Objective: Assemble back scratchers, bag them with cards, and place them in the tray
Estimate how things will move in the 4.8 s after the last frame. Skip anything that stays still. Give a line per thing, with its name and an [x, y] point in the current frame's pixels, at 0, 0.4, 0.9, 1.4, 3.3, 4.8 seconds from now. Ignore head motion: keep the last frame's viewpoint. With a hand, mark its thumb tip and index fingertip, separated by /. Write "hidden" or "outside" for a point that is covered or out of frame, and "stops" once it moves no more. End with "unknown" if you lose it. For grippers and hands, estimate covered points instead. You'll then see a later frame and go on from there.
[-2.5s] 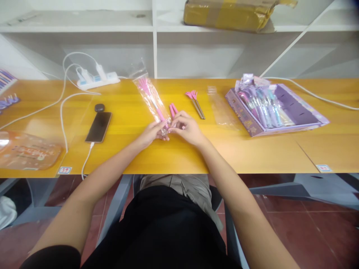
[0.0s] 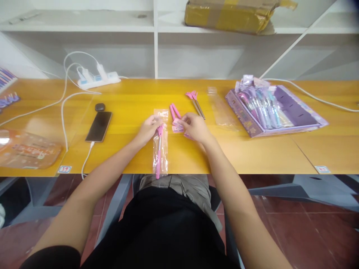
pink back scratcher in clear bag: [160, 145] [162, 150] [162, 157] stops
small pink label card: [178, 124] [168, 123] [180, 113] [176, 113] [173, 119] [171, 119]
left hand: [164, 121]/[160, 123] [171, 129]/[167, 120] [171, 138]/[175, 119] [172, 138]/[176, 119] [172, 135]/[175, 118] [173, 135]/[175, 119]
right hand: [179, 120]/[183, 123] [173, 126]/[174, 126] [179, 116]/[180, 113] [179, 117]/[177, 111] [182, 117]/[177, 118] [178, 122]/[174, 123]

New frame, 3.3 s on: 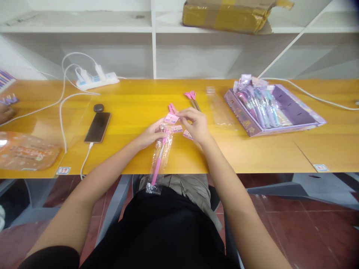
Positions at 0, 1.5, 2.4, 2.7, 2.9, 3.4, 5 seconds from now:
small pink label card: [172, 119] [169, 119] [173, 124] [174, 125] [175, 126] [175, 124] hidden
left hand: [170, 135]/[174, 118] [171, 135]/[173, 119] [172, 140]/[177, 124] [173, 142]/[179, 126] [173, 143]/[180, 127] [172, 140]/[177, 126] [159, 116]/[160, 112]
right hand: [180, 117]/[175, 118] [176, 122]/[173, 123] [173, 119]/[174, 122] [170, 124]/[175, 124] stops

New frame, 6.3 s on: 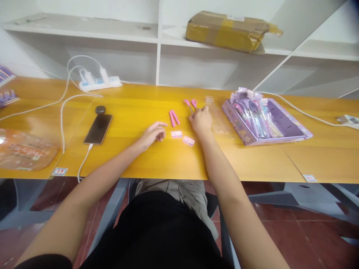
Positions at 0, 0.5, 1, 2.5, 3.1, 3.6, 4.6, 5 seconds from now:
telescopic metal rod with pink claw: [191, 111] [178, 114] [185, 103] [156, 135] [157, 132] [202, 112] [193, 113] [193, 113]
pink handle grip: [176, 117] [163, 131] [150, 145] [150, 137] hidden hidden [166, 132] [164, 133]
left hand: [163, 130]/[167, 126] [163, 129]/[165, 125] [165, 124]/[163, 127] [149, 115]/[149, 113] [159, 117]/[160, 125] unknown
right hand: [193, 115]/[196, 112] [179, 117]/[181, 119] [177, 111]/[173, 119] [150, 145]/[160, 143] [155, 139]/[161, 139] [196, 105]/[182, 114] [181, 112]/[173, 118] [179, 111]/[172, 125]

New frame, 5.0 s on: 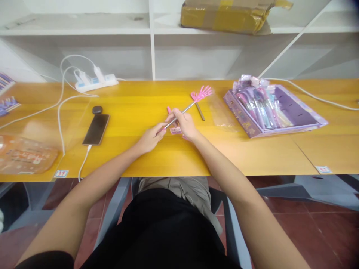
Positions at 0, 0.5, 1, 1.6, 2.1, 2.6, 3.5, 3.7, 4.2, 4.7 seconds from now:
telescopic metal rod with pink claw: [188, 108] [184, 107] [188, 122] [183, 127] [180, 129] [179, 130] [178, 131] [178, 134] [190, 122] [196, 143]
pink handle grip: [162, 131] [161, 128] [161, 131] [162, 134] [162, 135] [163, 136] [165, 135] [157, 133] [137, 125] [117, 139]
left hand: [166, 131]/[169, 127] [166, 128]/[165, 131] [165, 132]/[164, 134] [163, 135]/[165, 134] [164, 136]/[165, 135] [165, 137]/[166, 137] [168, 137]/[164, 143] [170, 139]/[166, 139] [141, 128]/[134, 129] [119, 141]/[118, 141]
right hand: [174, 107]/[168, 122] [176, 105]/[165, 116] [217, 81]/[196, 93] [195, 92]/[181, 106] [191, 96]/[176, 111] [186, 97]/[173, 111] [185, 132]/[183, 128] [188, 132]/[185, 131] [248, 123]/[233, 122] [275, 149]/[266, 146]

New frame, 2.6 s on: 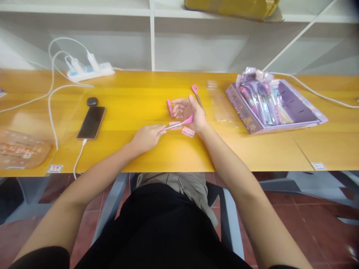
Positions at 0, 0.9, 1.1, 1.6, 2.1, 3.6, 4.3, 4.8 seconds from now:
telescopic metal rod with pink claw: [179, 124] [179, 125] [178, 128] [192, 115] [197, 138] [182, 141] [182, 142] [197, 142]
pink handle grip: [162, 131] [164, 130] [156, 127] [135, 118] [114, 132] [166, 143] [158, 139] [114, 135]
left hand: [164, 132]/[165, 131] [167, 131]/[164, 137] [170, 133]/[165, 134] [139, 121]/[132, 123] [116, 134]/[115, 134] [165, 146]/[161, 145] [154, 140]/[151, 138] [113, 138]/[114, 135]
right hand: [188, 89]/[174, 104] [185, 126]/[183, 122] [189, 126]/[186, 125] [252, 118]/[236, 117] [276, 145]/[267, 142] [194, 141]/[191, 142] [202, 145]/[202, 146] [275, 149]/[273, 150]

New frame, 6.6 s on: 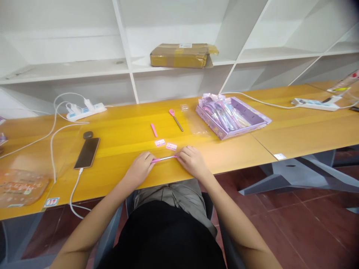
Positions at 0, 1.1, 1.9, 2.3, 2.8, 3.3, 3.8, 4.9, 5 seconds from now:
telescopic metal rod with pink claw: [169, 158] [171, 151] [185, 165] [187, 147] [159, 131] [154, 126] [155, 127] stops
pink handle grip: [155, 161] [103, 160] [114, 170] [124, 153] [149, 145] [147, 140] [148, 141] [147, 144] [147, 146]
clear plastic bag: [192, 121] [192, 121] [192, 121] [192, 121] [192, 121] [193, 119] [196, 122] [139, 126] [139, 126]
left hand: [157, 161]/[155, 163] [113, 163]/[112, 164] [111, 172]/[114, 170] [123, 155]/[124, 153] [150, 147]/[148, 147] [150, 140]/[149, 139] [150, 142]/[150, 137] [156, 145]/[155, 147] [157, 146]/[156, 148]
right hand: [177, 155]/[177, 158] [224, 149]/[222, 151] [250, 162]/[248, 164] [238, 141]/[240, 143] [188, 115]/[185, 118] [199, 124]/[203, 118] [202, 122]/[203, 122] [148, 137]/[152, 137] [148, 137]/[152, 138]

